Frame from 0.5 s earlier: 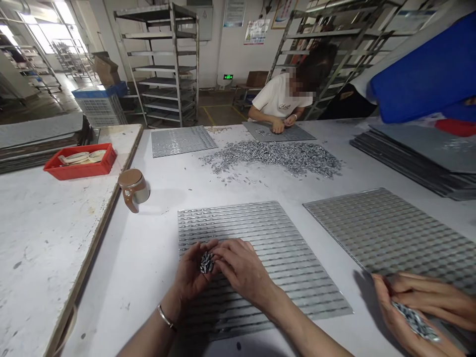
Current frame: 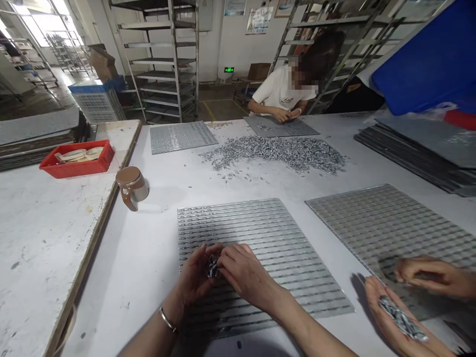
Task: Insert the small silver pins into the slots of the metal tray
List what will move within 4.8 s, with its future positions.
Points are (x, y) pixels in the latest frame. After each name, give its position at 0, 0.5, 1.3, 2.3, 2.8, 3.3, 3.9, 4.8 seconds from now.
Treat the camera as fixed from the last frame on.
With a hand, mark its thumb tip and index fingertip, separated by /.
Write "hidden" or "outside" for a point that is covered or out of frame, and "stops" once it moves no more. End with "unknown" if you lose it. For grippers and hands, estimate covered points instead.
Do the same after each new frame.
handful of small silver pins: (212, 266) (200, 260) (199, 258) (191, 252) (203, 260) (214, 269) (203, 266) (205, 269)
left hand: (208, 244)/(220, 246) (202, 244)/(204, 243) (205, 244)/(205, 239) (195, 237)/(196, 234) (201, 237)/(214, 246) (212, 247)/(224, 253) (209, 243)/(212, 249) (217, 253)/(216, 253)
right hand: (223, 267)/(222, 272) (238, 249)/(232, 249) (223, 250)/(224, 249) (228, 255)/(225, 258) (226, 252)/(225, 255) (221, 262)/(215, 265) (237, 245)/(233, 247) (228, 257)/(226, 258)

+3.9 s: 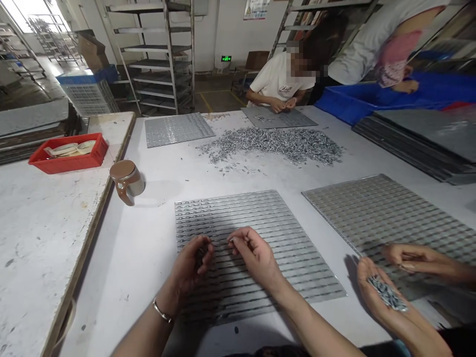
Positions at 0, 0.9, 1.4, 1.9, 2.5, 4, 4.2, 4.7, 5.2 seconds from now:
handful of small silver pins: (200, 258) (203, 261) (197, 253) (200, 254) (213, 261) (216, 265) (214, 264) (207, 261) (200, 259)
left hand: (206, 236)/(209, 241) (214, 245)/(213, 245) (203, 234)/(205, 239) (201, 231)/(211, 237) (208, 239)/(222, 246) (215, 242)/(231, 256) (220, 246)/(226, 264) (224, 252)/(224, 270) (210, 240)/(209, 241)
right hand: (234, 237)/(230, 239) (225, 249)/(223, 249) (229, 255)/(230, 262) (228, 255)/(228, 256) (229, 253)/(225, 258) (225, 264)/(222, 270) (227, 258)/(226, 268) (232, 262)/(224, 263) (232, 272)/(233, 282)

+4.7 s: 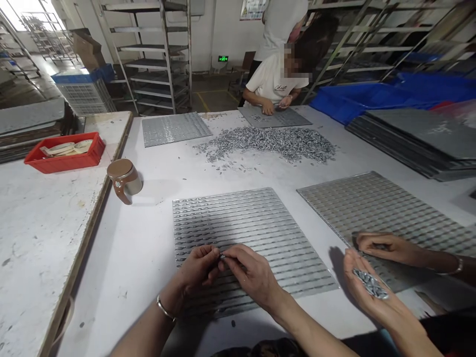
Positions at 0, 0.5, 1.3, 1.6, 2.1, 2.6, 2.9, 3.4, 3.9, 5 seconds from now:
handful of small silver pins: (204, 258) (198, 255) (199, 257) (199, 258) (203, 253) (228, 285) (219, 324) (196, 314) (198, 311) (202, 312)
left hand: (221, 248)/(221, 266) (208, 237)/(207, 238) (230, 257)/(224, 265) (209, 236)/(207, 245) (205, 231)/(212, 240) (222, 255)/(237, 262) (222, 289)/(226, 305) (200, 295)/(195, 287) (198, 291)/(199, 283) (208, 293)/(203, 284)
right hand: (229, 258)/(221, 259) (229, 268)/(231, 278) (235, 261)/(233, 267) (231, 275)/(231, 282) (233, 268)/(231, 275) (234, 282)/(228, 287) (250, 283)/(246, 288) (231, 284)/(223, 290) (233, 282)/(223, 283) (244, 289)/(241, 295)

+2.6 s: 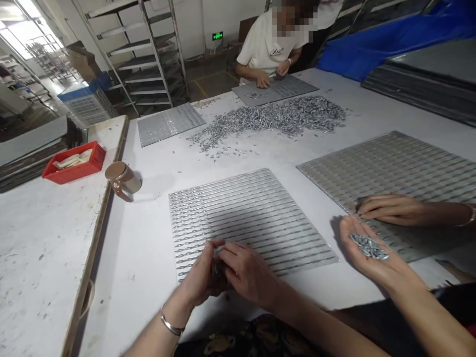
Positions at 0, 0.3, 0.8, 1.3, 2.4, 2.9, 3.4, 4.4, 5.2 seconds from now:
handful of small silver pins: (216, 265) (207, 297) (190, 291) (194, 288) (194, 289) (193, 290) (217, 297) (215, 303) (205, 306)
left hand: (207, 238)/(228, 244) (209, 269)/(215, 282) (193, 275)/(190, 268) (193, 272)/(194, 265) (198, 273)/(197, 266) (197, 274)/(196, 272) (212, 269)/(226, 268) (230, 297)/(225, 308) (205, 278)/(219, 294)
right hand: (222, 262)/(217, 267) (238, 262)/(235, 267) (226, 265)/(219, 271) (225, 263)/(217, 264) (235, 268)/(232, 273) (227, 271)/(222, 278) (228, 288)/(225, 295) (234, 297)/(235, 301) (233, 277)/(230, 280)

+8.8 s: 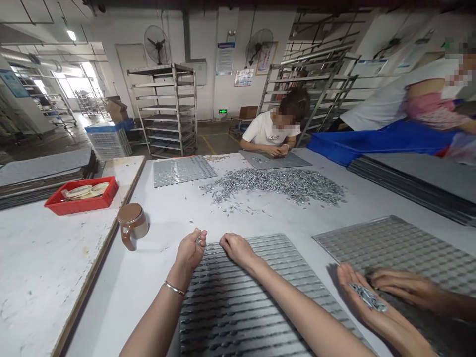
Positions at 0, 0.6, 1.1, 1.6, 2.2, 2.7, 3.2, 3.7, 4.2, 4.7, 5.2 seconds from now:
handful of small silver pins: (199, 241) (204, 246) (207, 252) (206, 248) (215, 254) (201, 245) (208, 246) (214, 250) (205, 247) (213, 248) (214, 251)
left hand: (199, 229)/(199, 229) (209, 234)/(205, 235) (218, 239)/(213, 243) (210, 236)/(211, 237) (212, 229)/(221, 237) (201, 229)/(203, 233) (202, 230)/(209, 232) (210, 230)/(220, 233) (205, 234)/(205, 233) (203, 229)/(215, 230) (209, 231)/(221, 234)
right hand: (224, 242)/(222, 247) (220, 241)/(220, 245) (218, 236)/(218, 242) (223, 245)/(224, 250) (217, 249)/(213, 253) (228, 248)/(224, 251) (224, 243)/(221, 242) (227, 242)/(224, 247) (227, 255)/(222, 260) (225, 249)/(218, 247) (226, 254)/(219, 256)

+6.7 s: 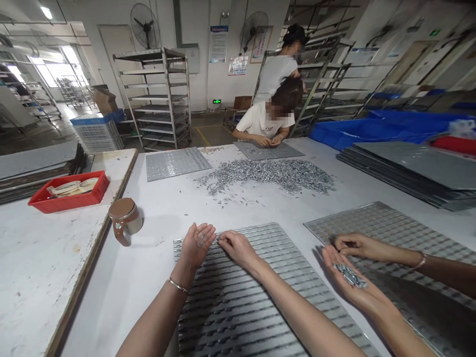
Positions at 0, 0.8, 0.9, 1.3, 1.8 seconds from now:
left hand: (195, 222)/(204, 221) (197, 221)/(208, 223) (193, 222)/(202, 221) (195, 224)/(202, 222) (195, 222)/(214, 221)
right hand: (221, 240)/(220, 244) (223, 241)/(224, 248) (226, 250)/(226, 256) (225, 254)/(226, 256) (214, 247)/(209, 250)

